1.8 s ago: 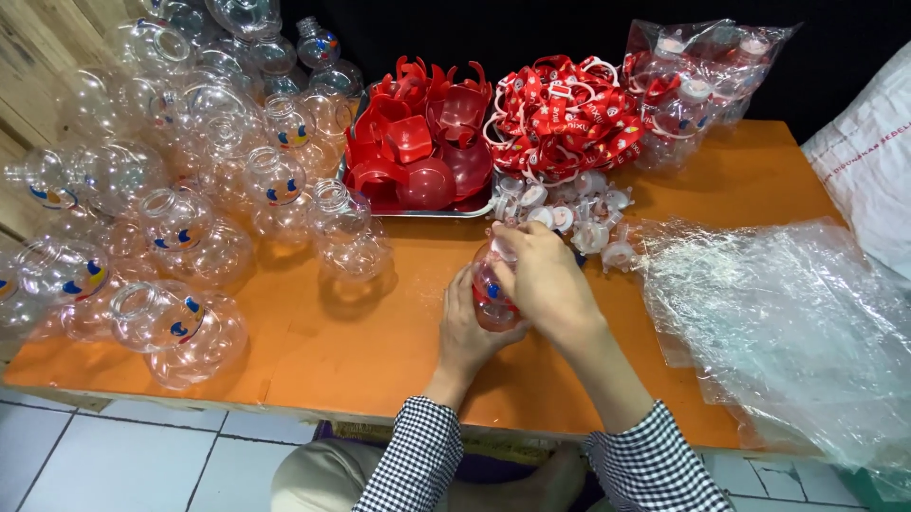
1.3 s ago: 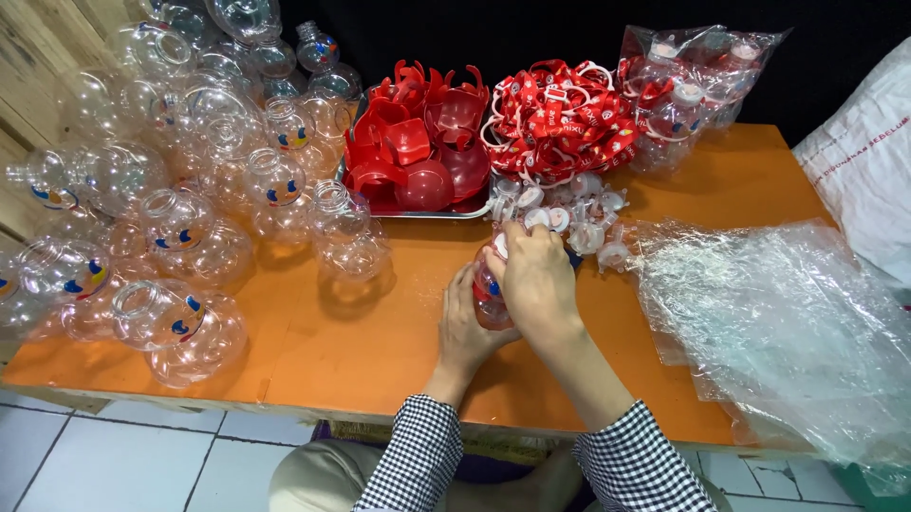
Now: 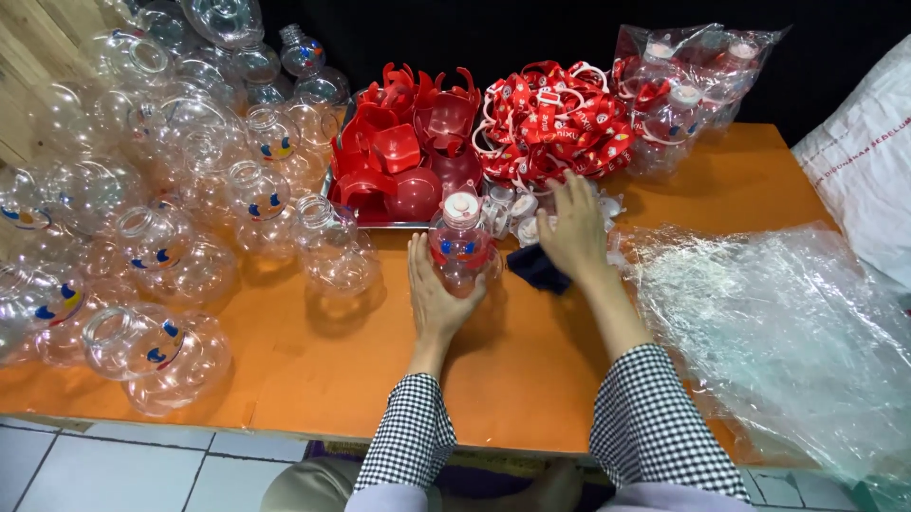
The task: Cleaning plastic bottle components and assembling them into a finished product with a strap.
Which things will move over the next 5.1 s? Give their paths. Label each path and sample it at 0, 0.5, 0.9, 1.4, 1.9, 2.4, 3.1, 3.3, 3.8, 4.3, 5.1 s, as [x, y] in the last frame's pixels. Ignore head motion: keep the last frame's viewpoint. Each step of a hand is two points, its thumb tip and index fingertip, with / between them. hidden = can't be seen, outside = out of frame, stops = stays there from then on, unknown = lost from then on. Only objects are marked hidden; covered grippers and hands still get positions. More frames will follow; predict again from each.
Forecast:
red lanyard strap with pink ring: hidden hidden hidden hidden hidden [575, 183] [537, 358] [536, 360] [539, 348] [527, 334] [552, 329]
left hand: [485, 281]/[424, 236] [479, 281]/[420, 242] [476, 289]/[421, 246] [477, 289]/[425, 247] [476, 287]/[424, 247] [477, 285]/[424, 246] [511, 327]/[505, 315] [533, 360]/[517, 335] [505, 327]/[504, 305] [450, 306]/[443, 268] [483, 326]/[477, 297]
right hand: [540, 212]/[546, 184] [553, 201]/[558, 176] [544, 187]/[552, 160] [547, 179]/[559, 169] [564, 167]/[572, 165] [629, 148]/[624, 154] [569, 319]/[548, 319] [571, 302]/[559, 328] [611, 307]/[594, 327] [584, 322]/[581, 309] [525, 347]/[512, 329]

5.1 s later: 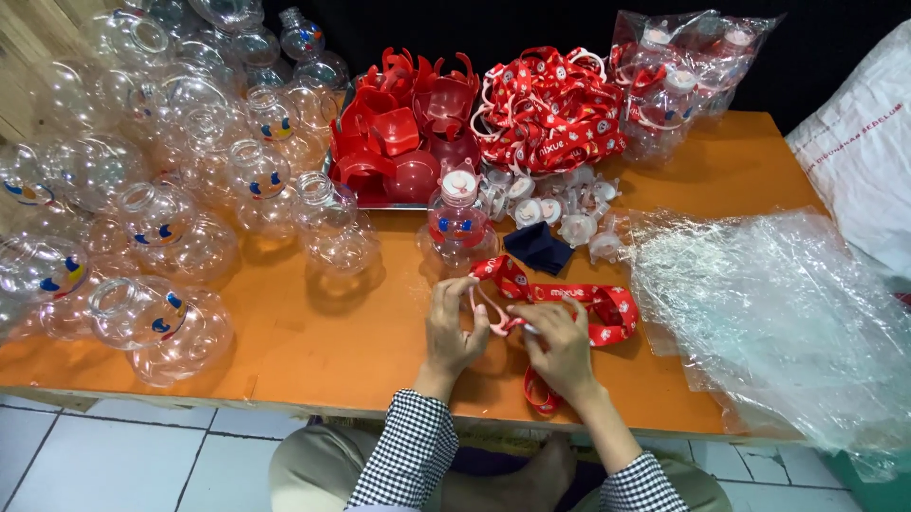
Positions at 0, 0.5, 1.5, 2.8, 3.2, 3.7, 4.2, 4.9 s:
red lanyard strap with pink ring: [548, 310] [550, 339] [550, 319] [550, 312] [531, 300] [499, 272] [511, 276] [488, 298]
left hand: [481, 307]/[476, 279] [503, 342]/[484, 349] [458, 333]/[463, 314] [581, 331]/[568, 309] [439, 288]/[458, 258] [349, 246]/[347, 231] [376, 259]/[374, 257] [387, 318]/[386, 299]
right hand: [522, 328]/[509, 311] [547, 307]/[547, 272] [657, 251]/[644, 256] [564, 275]/[546, 269] [601, 323]/[594, 268] [661, 255]/[653, 226] [676, 246]/[677, 237] [604, 292]/[596, 274]

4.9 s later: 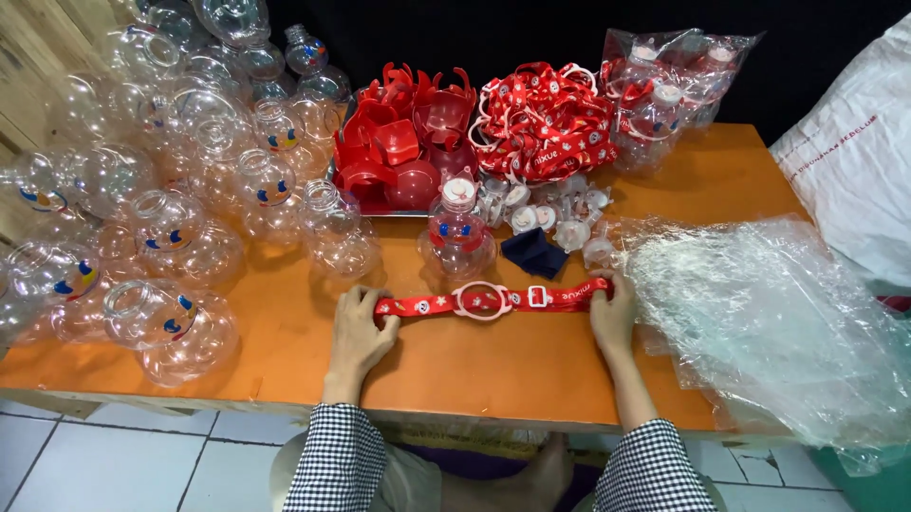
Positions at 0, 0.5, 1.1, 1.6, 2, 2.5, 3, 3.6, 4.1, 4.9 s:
clear snowman bottle with white cap and red cape: [457, 232] [457, 232] [469, 228] [525, 264] [521, 295] [508, 308] [517, 296] stops
red lanyard strap with pink ring: [487, 300] [484, 300] [484, 301] [471, 280] [472, 280] [472, 280] [472, 281] [486, 264] [529, 270] [506, 289]
left hand: [389, 319]/[388, 300] [463, 330]/[460, 306] [468, 317]/[467, 304] [466, 293]/[462, 280] [460, 287]/[458, 279] [460, 292]/[445, 267] [459, 290]/[450, 272] [483, 213]/[480, 206] [499, 264]/[501, 257] [485, 293]/[487, 278]
right hand: [599, 294]/[591, 277] [529, 306]/[524, 283] [449, 270]/[493, 215] [509, 315]/[545, 272] [512, 347]/[539, 293] [501, 364]/[536, 291] [504, 348]/[549, 281] [501, 354]/[540, 284] [500, 351]/[540, 284] [496, 347]/[536, 281]

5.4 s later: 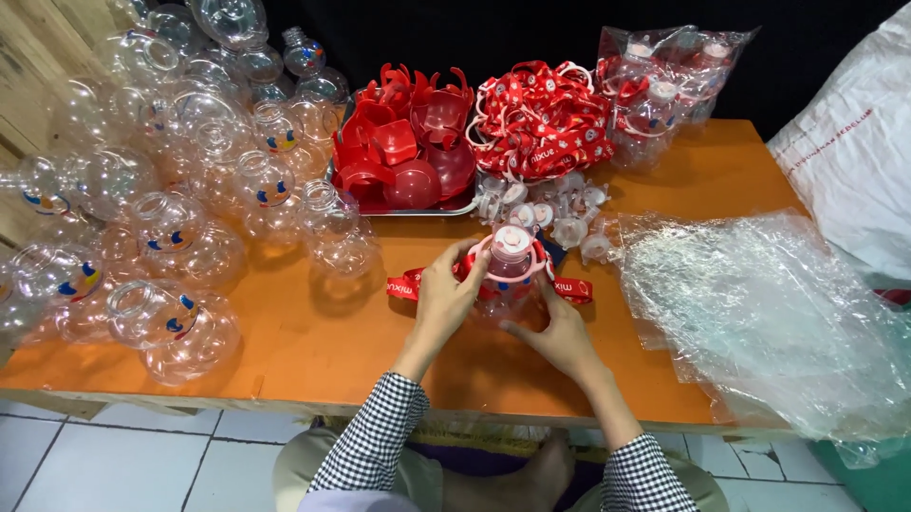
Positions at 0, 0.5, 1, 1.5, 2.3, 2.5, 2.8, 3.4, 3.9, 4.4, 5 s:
left hand: [490, 256]/[481, 242] [486, 254]/[472, 248] [480, 253]/[468, 250] [488, 239]/[482, 263] [476, 241]/[476, 265] [472, 244]/[476, 265] [468, 250]/[470, 268] [462, 261]/[466, 276] [466, 257]/[468, 281] [464, 260]/[491, 232] [525, 320]/[501, 261]
right hand: [491, 328]/[530, 270] [570, 239]/[555, 232] [530, 244]/[535, 249] [516, 239]/[528, 270] [528, 240]/[521, 255] [535, 244]/[528, 255] [535, 244]/[529, 258] [539, 248]/[536, 256] [526, 249]/[522, 255] [525, 240]/[519, 241] [556, 253]/[551, 234]

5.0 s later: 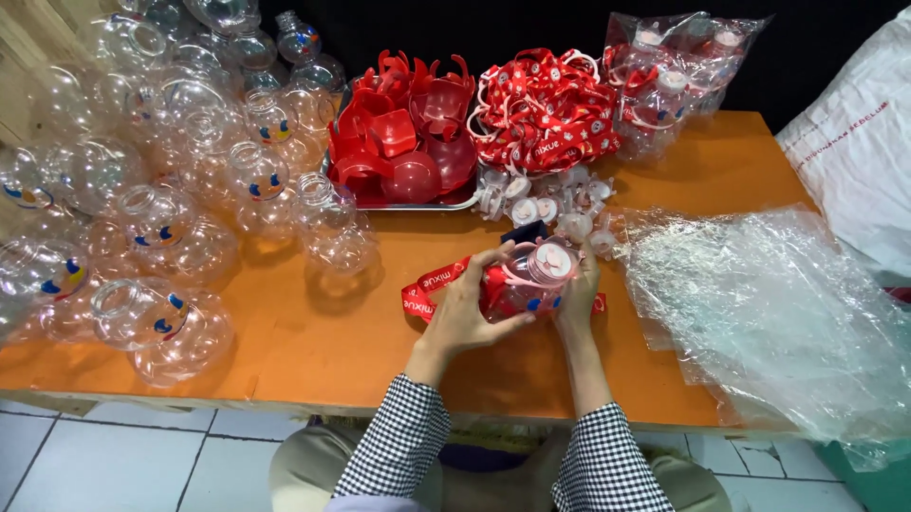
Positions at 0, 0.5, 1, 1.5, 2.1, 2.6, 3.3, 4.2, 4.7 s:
clear snowman bottle with white cap and red cape: [530, 284] [508, 284] [511, 289] stops
red lanyard strap with pink ring: [484, 282] [489, 283] [499, 286] [499, 289] [499, 295] [502, 294] [505, 304] stops
left hand: [531, 325]/[506, 263] [519, 315]/[485, 267] [512, 317]/[486, 273] [514, 320]/[488, 280] [514, 320]/[483, 282] [522, 323]/[492, 275] [501, 323]/[496, 301] [496, 310]/[490, 302] [493, 313]/[487, 303]
right hand: [563, 253]/[558, 234] [565, 232]/[558, 209] [545, 279]/[536, 260] [532, 318]/[540, 288] [524, 318]/[535, 322] [525, 320]/[544, 309] [533, 315]/[547, 313] [536, 314]/[545, 306] [543, 309]/[540, 302]

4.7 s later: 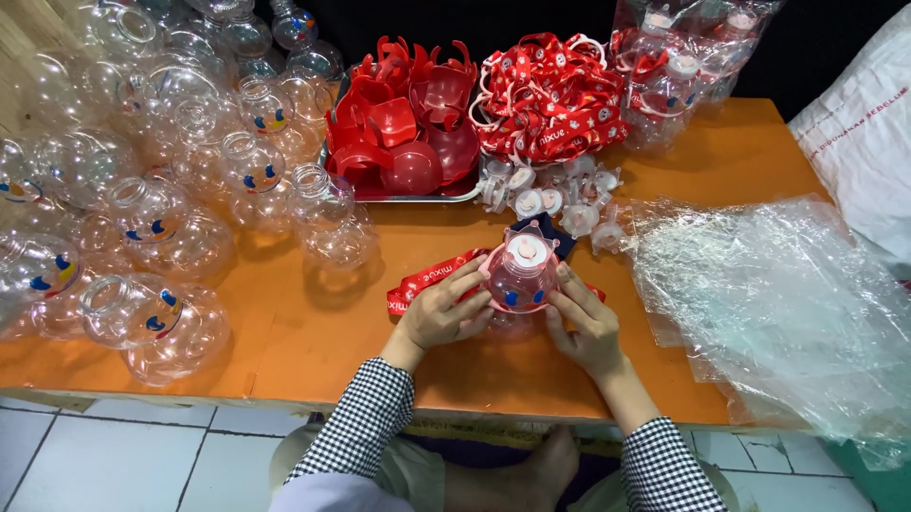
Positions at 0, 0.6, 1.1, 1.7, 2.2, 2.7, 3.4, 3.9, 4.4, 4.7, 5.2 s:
red lanyard strap with pink ring: [507, 303] [509, 298] [500, 297] [497, 295] [493, 294] stops
left hand: [496, 308]/[490, 298] [552, 316]/[505, 237] [541, 315]/[498, 234] [539, 315]/[497, 235] [536, 314]/[497, 238] [536, 312]/[495, 240] [538, 316]/[493, 241] [537, 318]/[500, 257] [533, 321]/[493, 249] [535, 340]/[502, 255] [535, 335]/[501, 262]
right hand: [547, 303]/[544, 296] [544, 301]/[545, 290] [548, 305]/[542, 299] [555, 243]/[532, 236] [535, 222]/[512, 254] [528, 233]/[516, 242] [503, 232]/[491, 226] [514, 227]/[502, 237] [562, 280]/[542, 269] [554, 291]/[543, 271] [553, 268]/[558, 301]

